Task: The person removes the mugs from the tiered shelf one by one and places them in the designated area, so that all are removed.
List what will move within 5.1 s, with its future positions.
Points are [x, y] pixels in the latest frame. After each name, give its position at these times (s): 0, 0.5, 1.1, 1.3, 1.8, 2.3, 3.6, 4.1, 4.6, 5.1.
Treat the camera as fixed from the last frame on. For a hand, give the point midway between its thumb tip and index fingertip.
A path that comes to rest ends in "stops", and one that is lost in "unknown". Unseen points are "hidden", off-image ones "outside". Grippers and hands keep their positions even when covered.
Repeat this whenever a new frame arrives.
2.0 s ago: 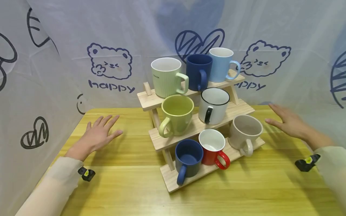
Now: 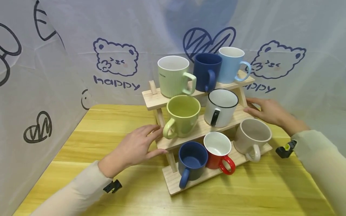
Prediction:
wooden three-tier shelf: [205, 128] [206, 128] [205, 126] [204, 125] [205, 121] [210, 118] [222, 115] stops
pale green ribbed mug: [174, 76] [174, 76] [175, 73] [175, 73] [179, 69] [189, 66] [204, 63] stops
navy blue mug: [207, 72] [207, 72] [208, 70] [208, 70] [212, 69] [221, 68] [236, 66] stops
left hand: [165, 138] [165, 139] [164, 134] [163, 133] [164, 128] [170, 122] [181, 116] [182, 115] [182, 115] [180, 112]
right hand: [240, 104] [239, 110] [239, 112] [239, 112] [242, 113] [250, 114] [259, 109] [263, 105] [261, 112] [264, 117]

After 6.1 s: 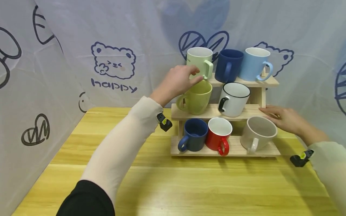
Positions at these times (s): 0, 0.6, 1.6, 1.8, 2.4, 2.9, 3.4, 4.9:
pale green ribbed mug: [199, 62] [200, 61] [196, 63] [196, 63] [194, 62] [182, 57] [166, 61] [154, 100]
left hand: [199, 77] [207, 68] [191, 70] [192, 70] [182, 65] [170, 60] [154, 65] [144, 104]

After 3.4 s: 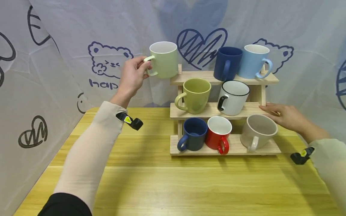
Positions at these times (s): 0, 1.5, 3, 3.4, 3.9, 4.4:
pale green ribbed mug: [164, 59] [152, 100] [159, 113] stops
left hand: [152, 64] [143, 104] [152, 119] stops

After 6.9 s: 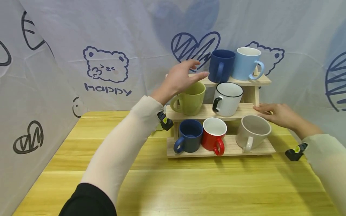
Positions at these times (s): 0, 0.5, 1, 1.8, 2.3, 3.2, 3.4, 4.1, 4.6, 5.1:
navy blue mug: [221, 66] [221, 66] [222, 65] [220, 66] [219, 66] [204, 64] [201, 63] [185, 59] [173, 59] [156, 64]
left hand: [202, 71] [213, 72] [219, 71] [211, 69] [210, 71] [194, 66] [190, 66] [175, 64] [162, 66] [147, 72]

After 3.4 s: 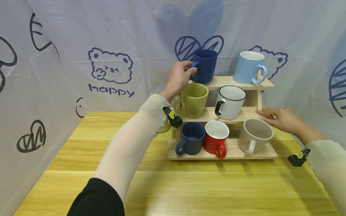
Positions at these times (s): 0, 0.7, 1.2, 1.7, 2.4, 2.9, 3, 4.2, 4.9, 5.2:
navy blue mug: [204, 66] [188, 62] [176, 62] [160, 67] [144, 75] [140, 86] [140, 88] [138, 110] [140, 114] [140, 116]
left hand: [193, 69] [178, 67] [166, 68] [151, 74] [136, 83] [132, 93] [132, 95] [130, 114] [133, 119] [133, 120]

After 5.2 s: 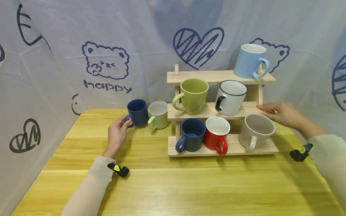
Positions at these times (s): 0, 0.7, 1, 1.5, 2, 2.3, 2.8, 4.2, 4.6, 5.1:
navy blue mug: [138, 113] [138, 118] stops
left hand: [131, 118] [133, 120] [132, 121] [132, 121] [130, 119] [127, 117] [131, 106] [181, 80] [196, 79] [222, 76]

